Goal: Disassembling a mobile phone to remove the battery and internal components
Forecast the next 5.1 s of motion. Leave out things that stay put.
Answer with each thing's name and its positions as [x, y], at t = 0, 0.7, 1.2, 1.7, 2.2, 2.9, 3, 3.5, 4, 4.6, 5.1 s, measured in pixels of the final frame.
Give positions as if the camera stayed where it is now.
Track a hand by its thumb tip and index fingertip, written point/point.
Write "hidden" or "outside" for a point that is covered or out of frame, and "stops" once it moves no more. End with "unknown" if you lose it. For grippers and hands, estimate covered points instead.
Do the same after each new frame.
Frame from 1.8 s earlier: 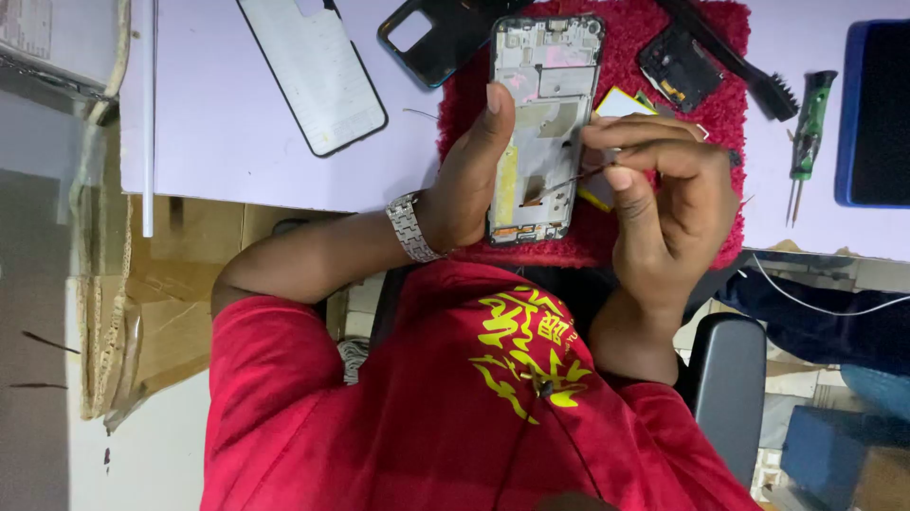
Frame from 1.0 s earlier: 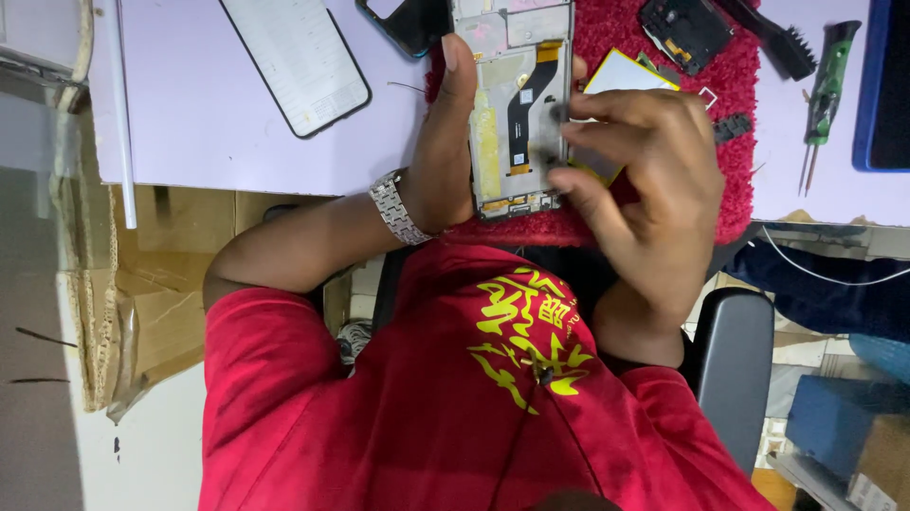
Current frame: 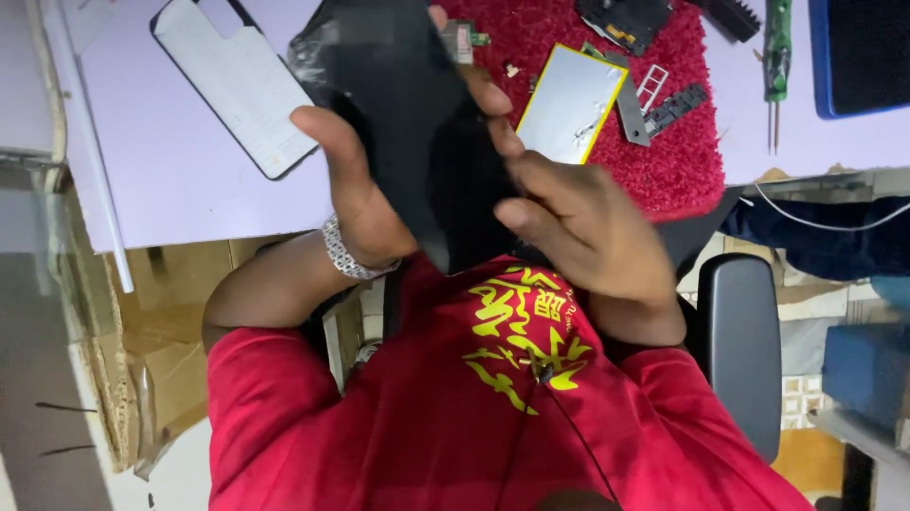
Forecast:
phone frame with cracked black screen: [409, 131] [493, 181] [509, 193] [534, 185] [540, 183] [554, 203] [558, 211] [567, 222] [566, 235] [570, 237] [550, 213]
flat metal pry blade: [630, 111] [639, 96] [712, 58] [672, 141] [662, 155] [645, 194] [649, 209] [648, 210] [638, 217] [636, 222] [679, 202]
left hand: [306, 133]/[462, 41] [406, 165]/[546, 76] [433, 194]/[563, 118] [465, 181]/[583, 122] [469, 202]/[582, 139] [482, 228]/[602, 172] [490, 235]/[604, 178] [505, 240]/[606, 199] [508, 252]/[604, 211] [506, 253]/[601, 219] [481, 232]/[595, 180]
right hand: [506, 210]/[534, 217] [645, 122]/[670, 115] [727, 79]/[739, 56] [722, 121]/[698, 115] [673, 166]/[667, 126] [672, 178]/[647, 175] [675, 226]/[643, 198] [667, 193]/[638, 191] [658, 199]/[635, 196] [648, 193]/[629, 194] [720, 205]/[687, 181]

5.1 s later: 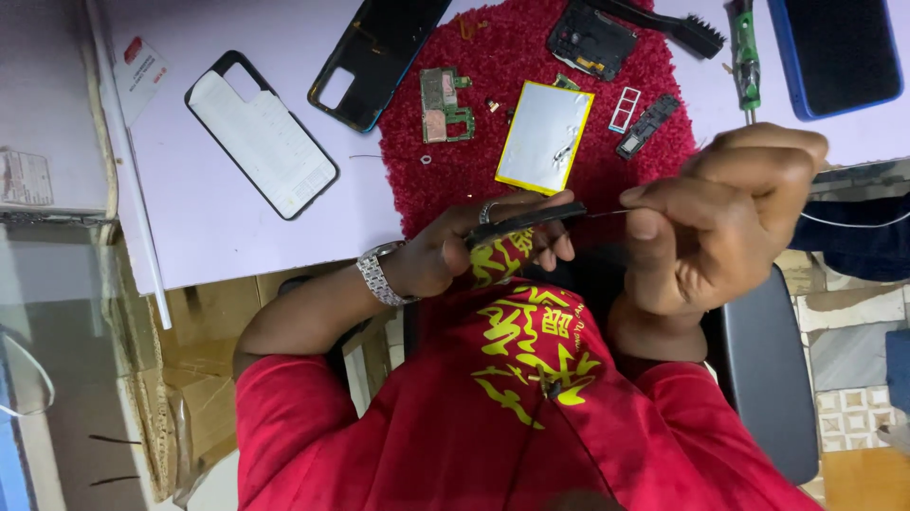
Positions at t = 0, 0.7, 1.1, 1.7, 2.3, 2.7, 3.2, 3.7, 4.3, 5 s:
phone frame with cracked black screen: [520, 231] [517, 230] [511, 226] [513, 235] [515, 259] [516, 263] [518, 268] [520, 269] [520, 269] [520, 244]
flat metal pry blade: [611, 213] [601, 211] [595, 205] [591, 210] [588, 239] [587, 243] [587, 246] [589, 248] [588, 247] [590, 219]
left hand: [453, 253]/[565, 199] [442, 249]/[556, 201] [439, 245]/[558, 196] [444, 251]/[557, 203] [441, 279]/[559, 234] [444, 287]/[560, 243] [444, 289]/[559, 248] [445, 290]/[561, 244] [442, 284]/[563, 247] [451, 273]/[560, 220]
right hand: [652, 213]/[636, 193] [634, 213]/[626, 193] [624, 215]/[632, 193] [618, 208]/[607, 199] [614, 221]/[593, 218] [609, 222]/[590, 225] [604, 225]/[589, 227] [607, 227]/[587, 231] [601, 226]/[581, 230] [615, 199]/[596, 198]

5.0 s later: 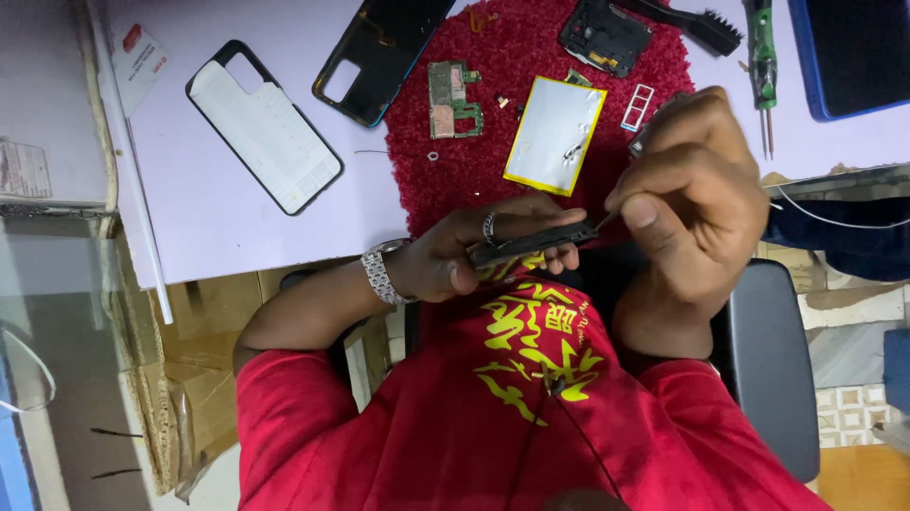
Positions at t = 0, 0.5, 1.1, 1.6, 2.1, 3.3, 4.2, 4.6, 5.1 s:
phone frame with cracked black screen: [532, 244] [537, 241] [540, 242] [545, 249] [541, 265] [537, 240] [546, 313] [522, 278] [516, 263]
flat metal pry blade: [606, 220] [591, 257] [592, 240] [602, 240] [595, 252] [589, 243] [611, 292] [574, 253] [576, 250]
left hand: [462, 273]/[572, 219] [471, 275]/[567, 221] [479, 275]/[576, 220] [482, 275]/[582, 227] [478, 288]/[581, 241] [475, 277]/[576, 211] [487, 373]/[583, 276] [483, 329]/[559, 239] [472, 308]/[553, 221]
right hand: [633, 200]/[611, 198] [620, 313]/[608, 250] [611, 275]/[609, 235] [630, 236]/[615, 211] [629, 260]/[612, 225] [617, 255]/[608, 236] [627, 297]/[635, 273] [594, 229]/[591, 236] [608, 223]/[603, 242]

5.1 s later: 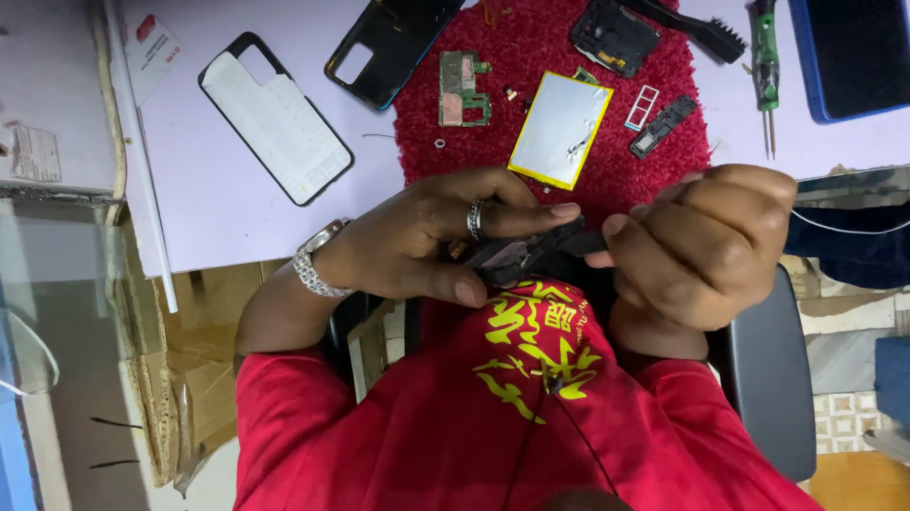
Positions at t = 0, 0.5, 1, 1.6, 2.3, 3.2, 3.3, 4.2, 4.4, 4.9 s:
phone frame with cracked black screen: [526, 254] [518, 253] [522, 174] [560, 146] [562, 185] [564, 189] [566, 188] [569, 180] stops
flat metal pry blade: [584, 243] [588, 242] [575, 166] [612, 158] [603, 190] [615, 202] [614, 201] [616, 194] stops
left hand: [483, 297]/[563, 214] [477, 298]/[558, 217] [468, 223]/[553, 137] [512, 166]/[601, 135] [520, 205]/[607, 168] [521, 213]/[605, 172] [523, 211]/[605, 171] [526, 198]/[607, 166] [529, 193]/[607, 163] [529, 188]/[611, 163]
right hand: [617, 216]/[611, 235] [609, 237]/[613, 231] [595, 150]/[609, 163] [616, 158]/[637, 144] [629, 177]/[626, 191] [624, 208]/[638, 202] [627, 206]/[640, 204] [645, 195]/[635, 206] stops

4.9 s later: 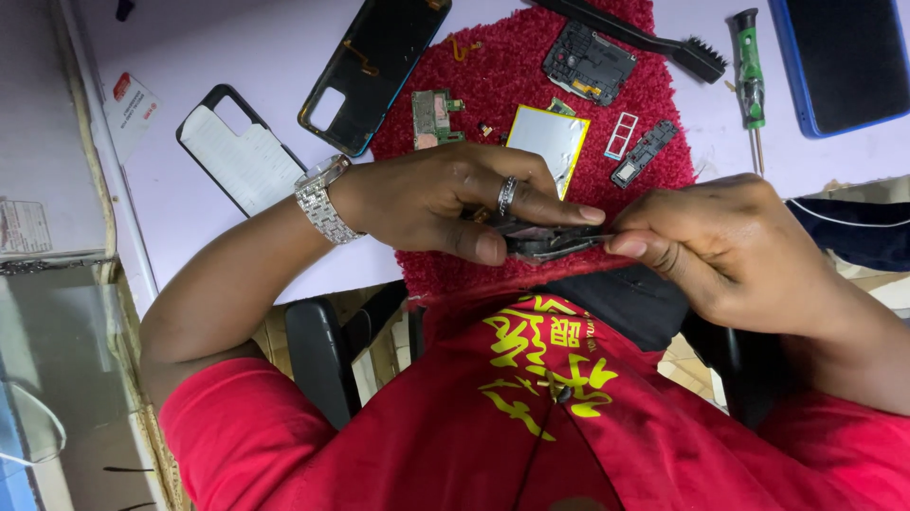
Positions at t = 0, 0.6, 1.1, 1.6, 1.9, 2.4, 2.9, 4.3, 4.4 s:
phone frame with cracked black screen: [547, 238] [542, 254] [551, 243] [553, 239] [554, 239] [559, 240] [564, 243] [554, 190] [548, 179]
flat metal pry blade: [599, 237] [589, 252] [597, 237] [599, 234] [602, 231] [606, 230] [608, 232] [655, 126] [624, 165]
left hand: [502, 257]/[588, 219] [510, 283]/[586, 234] [514, 270]/[591, 221] [518, 262]/[596, 219] [520, 260]/[597, 215] [527, 258]/[599, 213] [533, 261]/[602, 216] [514, 221]/[562, 134] [507, 208]/[557, 130]
right hand: [624, 247]/[616, 247] [597, 239]/[631, 246] [614, 238]/[620, 247] [623, 233]/[618, 244] [622, 234]/[618, 242] [621, 231]/[616, 248] [617, 238]/[626, 265] [673, 140]/[716, 166] [630, 141]/[675, 162]

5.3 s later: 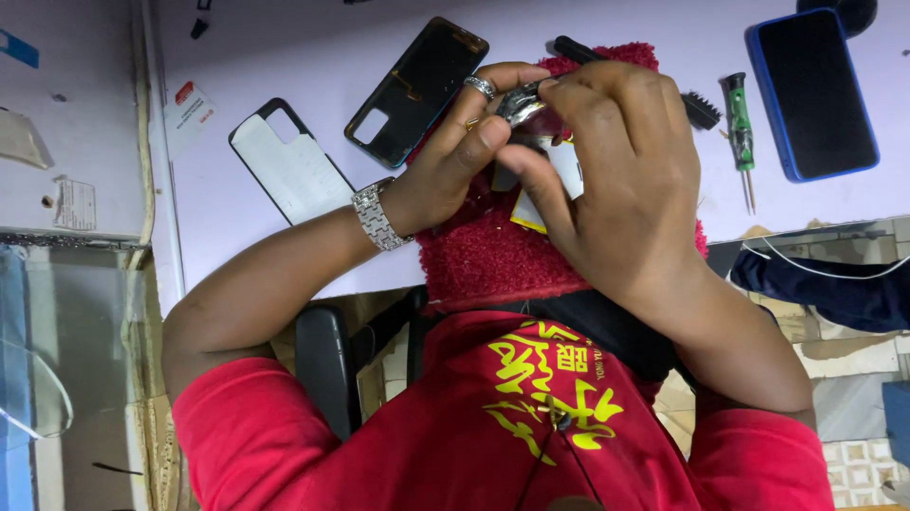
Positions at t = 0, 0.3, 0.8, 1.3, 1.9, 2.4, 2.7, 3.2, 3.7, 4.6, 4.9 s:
phone frame with cracked black screen: [523, 111] [540, 126] [540, 126] [538, 128] [542, 124] [550, 129] [539, 184] [553, 354] [547, 381] [510, 329] [506, 331]
left hand: [499, 125]/[539, 74] [499, 135]/[542, 84] [505, 129]/[527, 87] [504, 130]/[521, 95] [506, 119]/[513, 96] [511, 135]/[513, 105] [495, 213]/[523, 141] [511, 415]/[553, 316] [505, 464]/[548, 370] [475, 354]/[528, 281] [478, 347]/[530, 281]
right hand: [503, 147]/[550, 87] [468, 175]/[574, 101] [471, 177]/[557, 112] [473, 172]/[555, 124] [473, 166]/[561, 131] [480, 180]/[547, 139] [474, 243]/[531, 201] [542, 364]/[543, 372] [562, 387]/[593, 329] [465, 367]/[502, 342] [465, 368]/[506, 342]

